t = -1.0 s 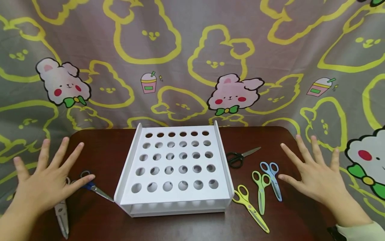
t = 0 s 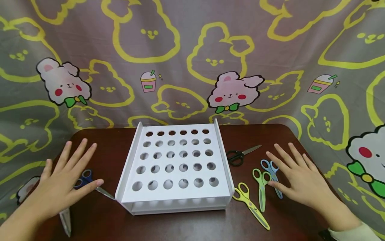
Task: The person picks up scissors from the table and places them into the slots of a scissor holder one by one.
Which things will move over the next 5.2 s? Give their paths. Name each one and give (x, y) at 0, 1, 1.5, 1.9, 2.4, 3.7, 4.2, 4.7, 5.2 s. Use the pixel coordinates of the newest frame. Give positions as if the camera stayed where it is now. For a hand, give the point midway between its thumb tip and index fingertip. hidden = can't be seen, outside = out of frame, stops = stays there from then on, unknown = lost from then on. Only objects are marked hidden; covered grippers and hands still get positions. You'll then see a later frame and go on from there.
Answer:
yellow scissors: (249, 203) (249, 203) (249, 203) (249, 203) (249, 201) (251, 194) (252, 193) (251, 186) (251, 176)
left hand: (98, 162) (118, 170) (122, 170) (124, 173) (125, 175) stops
right hand: (268, 168) (249, 183) (243, 191) (242, 196) (242, 195) (242, 188) (242, 186) (243, 179) (247, 168)

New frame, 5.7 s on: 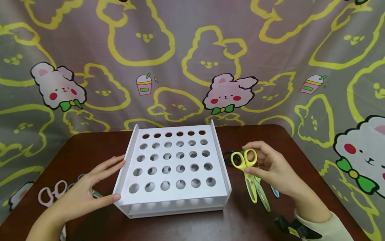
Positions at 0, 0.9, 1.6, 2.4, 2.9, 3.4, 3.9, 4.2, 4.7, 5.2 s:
yellow scissors: (247, 171) (222, 159) (196, 157) (175, 167) (168, 172) (166, 174) (166, 180) (166, 182) (165, 185) (164, 185)
right hand: (244, 161) (220, 148) (196, 148) (176, 160) (170, 163) (167, 167) (166, 176) (167, 178) (165, 181) (166, 181)

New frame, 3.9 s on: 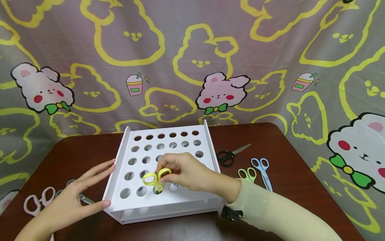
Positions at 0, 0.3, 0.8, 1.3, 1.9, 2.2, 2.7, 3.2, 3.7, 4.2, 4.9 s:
light green scissors: (250, 179) (250, 179) (250, 179) (250, 179) (250, 179) (250, 179) (250, 179) (250, 179) (250, 179) (250, 179) (252, 188)
right hand: (158, 179) (159, 182) (157, 185) (158, 185) (168, 177) (183, 169) (216, 157) (239, 154) (245, 163) (246, 174) (243, 177)

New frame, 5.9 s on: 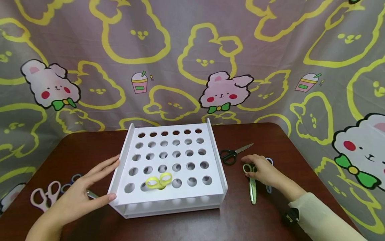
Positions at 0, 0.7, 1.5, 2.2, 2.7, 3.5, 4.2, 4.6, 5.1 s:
light green scissors: (252, 179) (250, 181) (248, 180) (247, 177) (247, 171) (246, 168) (246, 162) (244, 158) (236, 153)
right hand: (243, 168) (241, 173) (240, 172) (239, 169) (240, 162) (241, 159) (244, 156) (244, 153) (236, 149)

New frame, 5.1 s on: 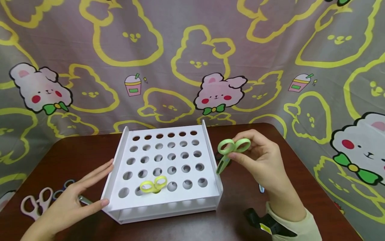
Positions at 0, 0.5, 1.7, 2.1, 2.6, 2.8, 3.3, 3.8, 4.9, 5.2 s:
light green scissors: (229, 155) (208, 161) (188, 176) (188, 179) (188, 182) stops
right hand: (230, 150) (210, 156) (185, 172) (185, 177) (186, 181) (186, 182) (185, 183) (192, 177) (248, 164) (253, 163)

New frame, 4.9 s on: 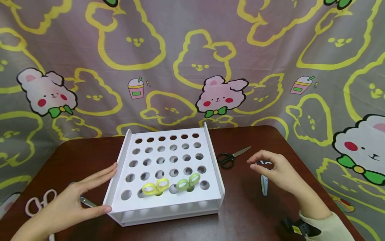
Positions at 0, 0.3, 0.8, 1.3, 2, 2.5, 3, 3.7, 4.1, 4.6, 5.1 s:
light blue scissors: (264, 177) (264, 177) (264, 177) (264, 174) (263, 175) (264, 175) (266, 175) (263, 172) (262, 172) (258, 170) (251, 166)
right hand: (249, 165) (255, 165) (260, 163) (258, 164) (255, 167) (255, 168) (255, 168) (254, 165) (253, 163) (249, 159) (243, 157)

